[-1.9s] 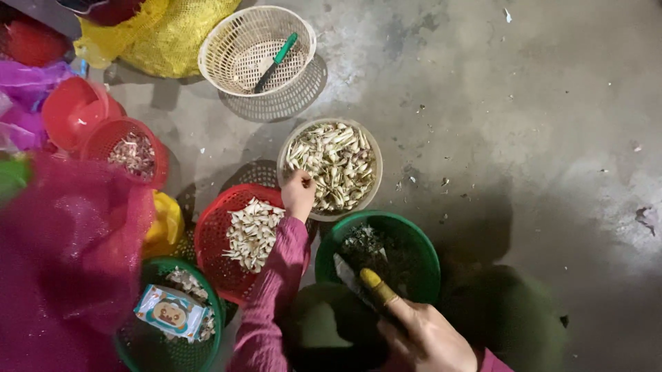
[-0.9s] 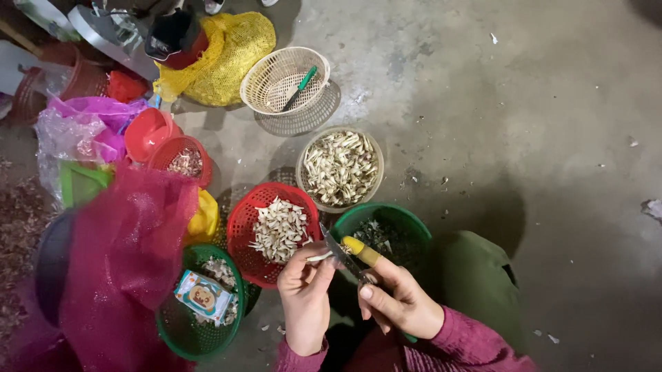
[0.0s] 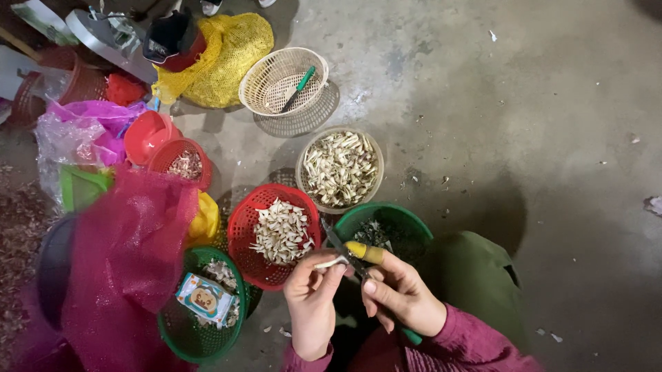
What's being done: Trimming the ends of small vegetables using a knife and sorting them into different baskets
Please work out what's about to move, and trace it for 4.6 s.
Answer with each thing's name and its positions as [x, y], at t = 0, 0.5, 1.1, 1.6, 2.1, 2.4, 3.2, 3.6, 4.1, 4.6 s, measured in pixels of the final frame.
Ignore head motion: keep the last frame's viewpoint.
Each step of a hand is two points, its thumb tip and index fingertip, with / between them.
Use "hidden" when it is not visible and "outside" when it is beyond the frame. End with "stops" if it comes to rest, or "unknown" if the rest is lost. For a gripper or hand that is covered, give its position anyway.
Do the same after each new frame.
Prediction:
green-handled knife with wide blade: [360, 271] [359, 279] [383, 277] [354, 285] [351, 280] [352, 269] [370, 261] [369, 272] stops
small white shallot bulb: hidden hidden hidden hidden hidden hidden [311, 204] [342, 249] [344, 251] [344, 255]
left hand: [342, 271]/[337, 259] [330, 265]/[334, 254] [328, 259]/[334, 247] [333, 274]/[331, 255] [289, 229]/[294, 216] [331, 185]/[334, 184] [318, 213]/[319, 200] [338, 259]/[344, 250] [336, 262]/[339, 249] [340, 265]/[346, 252]
right hand: [370, 284]/[353, 252] [367, 289]/[351, 245] [379, 269]/[361, 234] [359, 298]/[348, 248] [359, 295]/[347, 253] [362, 284]/[348, 248] [368, 264]/[361, 220] [376, 284]/[357, 242] [380, 288]/[361, 245] [379, 288]/[358, 248]

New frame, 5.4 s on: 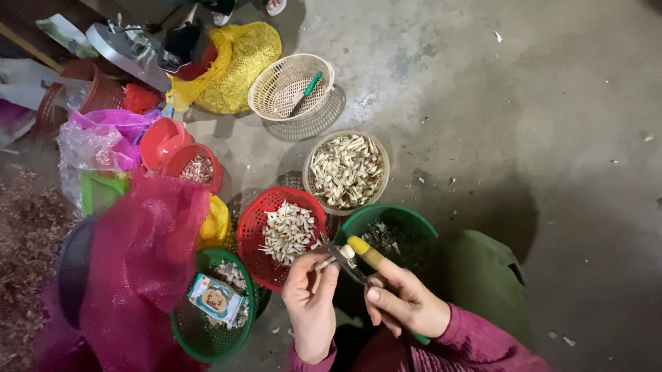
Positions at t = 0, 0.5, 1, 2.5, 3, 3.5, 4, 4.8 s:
green-handled knife with wide blade: [363, 279] [367, 276] [366, 276] [376, 279] [376, 278] [365, 278] [365, 281] [380, 278]
small white shallot bulb: [337, 256] [347, 255] [349, 254] [350, 249] [350, 248] [353, 250] [353, 250] [342, 254]
left hand: [334, 270]/[328, 256] [343, 273]/[337, 259] [344, 273]/[337, 262] [337, 267]/[334, 255] [337, 267]/[335, 257] [339, 270]/[335, 260] [345, 272]/[340, 263] [339, 262]/[338, 247]
right hand: [370, 291]/[356, 243] [374, 288]/[361, 242] [374, 288]/[362, 240] [376, 291]/[368, 235] [377, 288]/[370, 236] [374, 287]/[365, 237] [374, 293]/[366, 241] [384, 280]/[364, 247]

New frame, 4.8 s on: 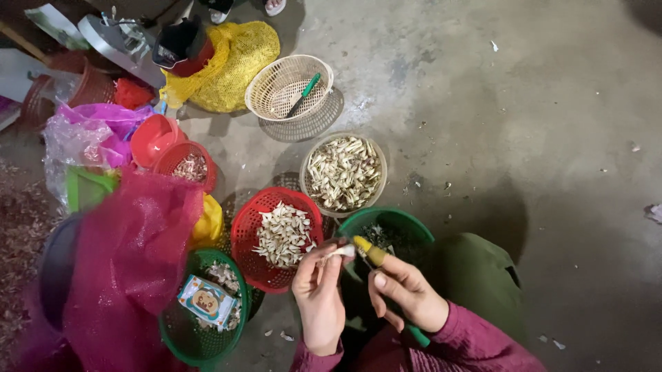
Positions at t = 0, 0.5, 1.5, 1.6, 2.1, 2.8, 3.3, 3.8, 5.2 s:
green-handled knife with wide blade: [376, 277] [357, 288] [356, 266] [358, 259] [361, 264] [380, 270] [362, 274] [366, 270] [374, 276]
small white shallot bulb: [340, 252] [339, 269] hidden hidden hidden hidden hidden hidden hidden
small white shallot bulb: hidden hidden hidden [322, 178] [338, 242] [323, 237] [341, 252] [328, 267] [341, 263]
left hand: [337, 261]/[337, 246] [336, 278]/[336, 261] [335, 199]/[336, 187] [326, 185]/[325, 174] [338, 256]/[334, 242] [315, 245]/[319, 241] [339, 262]/[338, 249] [344, 267]/[340, 255] [343, 270]/[343, 260]
right hand: [380, 279]/[360, 246] [362, 301]/[349, 257] [363, 282]/[351, 242] [363, 275]/[351, 238] [364, 272]/[350, 238] [384, 270]/[368, 232] [367, 284]/[356, 242] [371, 285]/[359, 247] [376, 288]/[362, 250]

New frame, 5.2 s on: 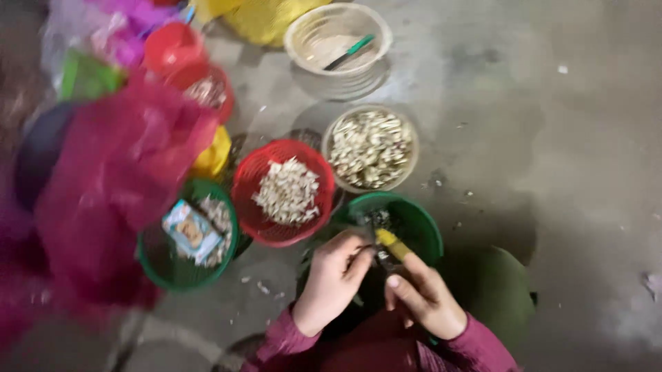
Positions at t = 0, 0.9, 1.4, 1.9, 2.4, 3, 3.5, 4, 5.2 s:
green-handled knife with wide blade: [393, 269] [399, 282] [377, 273] [384, 274] [385, 274] [380, 278] [389, 274] [382, 260] [395, 257]
small white shallot bulb: [368, 248] [303, 223] [350, 230] [356, 247] [360, 255] [364, 247] [358, 247] [367, 252] hidden
left hand: [368, 255]/[372, 245] [307, 233]/[298, 200] [346, 240]/[344, 225] [358, 257]/[355, 248] [364, 266]/[359, 257] [355, 256]/[356, 250] [356, 255]/[357, 239] [363, 260]/[367, 247] [357, 192]/[359, 183]
right hand: [393, 281]/[386, 238] [395, 269]/[382, 234] [383, 288]/[379, 234] [390, 290]/[378, 244] [390, 287]/[378, 247] [385, 291]/[378, 239] [390, 285]/[384, 240] [385, 276]/[380, 238] [396, 264]/[395, 221]

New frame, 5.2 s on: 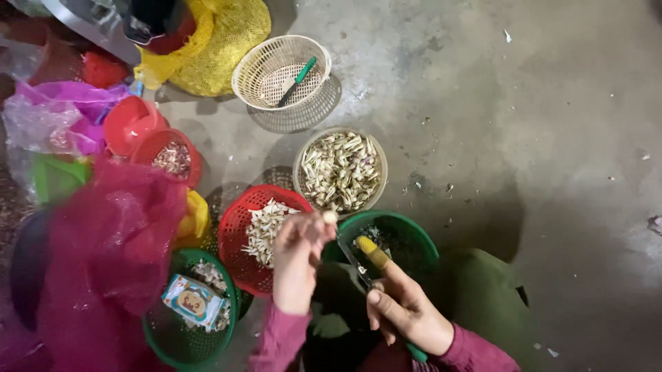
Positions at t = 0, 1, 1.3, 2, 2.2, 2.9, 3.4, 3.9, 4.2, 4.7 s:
green-handled knife with wide blade: [370, 284] [374, 299] [373, 299] [367, 303] [375, 300] [373, 298] [371, 300] [371, 298] [371, 297] [370, 292]
small white shallot bulb: [327, 217] [331, 283] [336, 284] [342, 274] [341, 280] [356, 271] [355, 268] [352, 271] [351, 278] [356, 267]
left hand: [319, 227]/[318, 217] [338, 289]/[334, 277] [343, 291]/[339, 279] [338, 287]/[334, 272] [338, 292]/[335, 278] [343, 295]/[342, 271] [342, 289]/[344, 270] stops
right hand: [371, 293]/[364, 245] [378, 315]/[363, 265] [381, 312]/[362, 271] [375, 320]/[362, 262] [384, 314]/[361, 268] [379, 311]/[370, 256] [373, 314]/[366, 260] [374, 313]/[364, 263] [375, 306]/[363, 269] [377, 306]/[368, 251]

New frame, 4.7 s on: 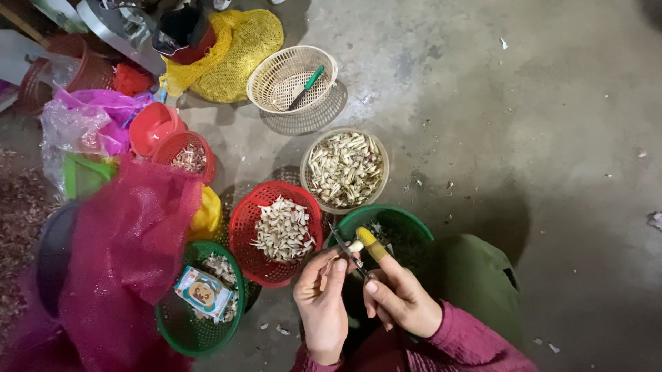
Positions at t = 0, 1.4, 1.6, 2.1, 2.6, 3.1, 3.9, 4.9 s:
green-handled knife with wide blade: [364, 273] [355, 283] [355, 279] [359, 272] [356, 273] [361, 284] stops
small white shallot bulb: hidden hidden hidden [330, 189] [337, 254] [338, 263] [345, 276] [340, 258]
left hand: [341, 267]/[340, 250] [307, 228]/[308, 217] [338, 200]/[341, 198] [334, 195]/[334, 185] [335, 268]/[331, 252] [334, 276]/[334, 262] [342, 285]/[340, 274] [334, 268]/[331, 252]
right hand: [370, 285]/[364, 236] [364, 300]/[354, 253] [364, 295]/[350, 264] [361, 286]/[352, 251] [363, 286]/[350, 245] [369, 298]/[350, 258] [370, 295]/[352, 261] [369, 295]/[355, 249]

